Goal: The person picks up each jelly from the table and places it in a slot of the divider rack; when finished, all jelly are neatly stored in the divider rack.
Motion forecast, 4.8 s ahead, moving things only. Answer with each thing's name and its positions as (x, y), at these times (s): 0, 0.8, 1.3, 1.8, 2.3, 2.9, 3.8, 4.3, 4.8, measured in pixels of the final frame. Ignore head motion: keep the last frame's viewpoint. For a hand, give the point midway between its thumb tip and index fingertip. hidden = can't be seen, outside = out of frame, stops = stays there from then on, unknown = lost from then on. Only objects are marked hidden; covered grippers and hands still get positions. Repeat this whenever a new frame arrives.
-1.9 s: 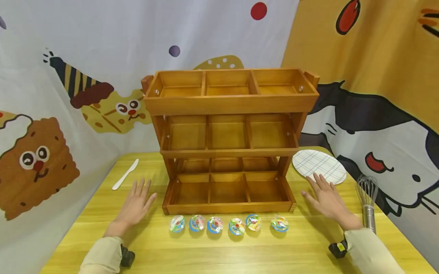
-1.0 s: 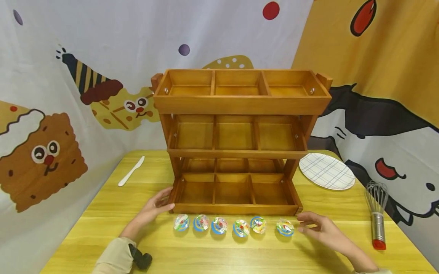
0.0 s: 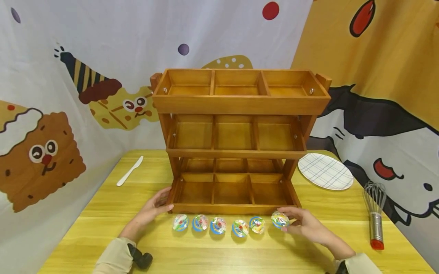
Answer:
small yellow jelly cup: (280, 220) (198, 181) (186, 185) stops
small yellow jelly cup: (257, 225) (257, 225) (257, 225) (257, 225) (257, 225) (257, 225) (257, 224) (257, 224) (252, 211)
right hand: (281, 220) (198, 183) (186, 186) (186, 184) (199, 174) (252, 210) (258, 225) (258, 226) (252, 212)

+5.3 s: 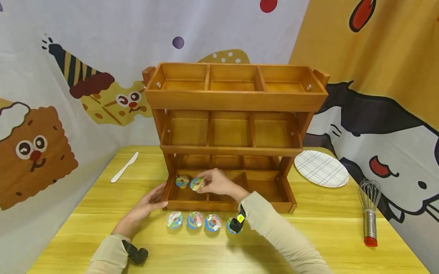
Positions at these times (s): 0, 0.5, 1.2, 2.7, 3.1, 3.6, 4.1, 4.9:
small yellow jelly cup: (198, 183) (188, 193) stops
small green jelly cup: (232, 226) (232, 226) (232, 226) (235, 226) (235, 217) (225, 187) (217, 182) (218, 182)
right hand: (197, 187) (188, 194) (193, 189) (234, 228) (234, 220) (224, 188) (216, 183) (227, 182)

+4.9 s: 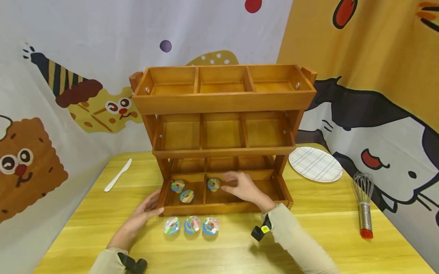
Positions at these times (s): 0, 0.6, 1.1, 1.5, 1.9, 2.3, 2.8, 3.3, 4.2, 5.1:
small pink jelly cup: (211, 226) (211, 226) (211, 226) (212, 227) (221, 228) (227, 194) (222, 194) (220, 194) hidden (222, 195)
right hand: (223, 184) (216, 224) (209, 229) (212, 229) (219, 229) (225, 197) (221, 194) (220, 195) (208, 202) (188, 229)

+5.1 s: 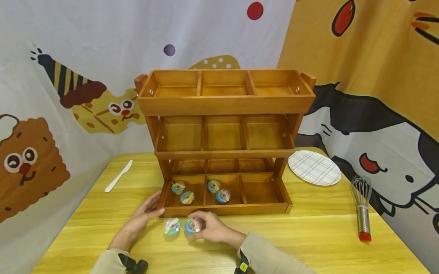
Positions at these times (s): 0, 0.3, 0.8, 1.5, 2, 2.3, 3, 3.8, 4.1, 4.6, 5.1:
small pink jelly cup: (193, 226) (196, 227) (215, 216) (250, 183) stops
small pale green jelly cup: (172, 227) (172, 227) (172, 227) (172, 227) (172, 227) (172, 227) (172, 227) (172, 227) (172, 227) (198, 236) (255, 214)
right hand: (188, 230) (192, 231) (212, 218) (252, 183) (248, 185) (248, 185) (209, 203) (167, 231) (167, 231) (194, 238) (254, 216)

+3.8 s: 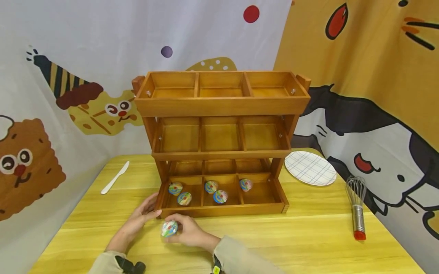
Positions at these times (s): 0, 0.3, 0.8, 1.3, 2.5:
small pale green jelly cup: (169, 228) (169, 228) (195, 236) (252, 214) (258, 193)
right hand: (164, 232) (164, 232) (192, 239) (251, 216) (258, 195)

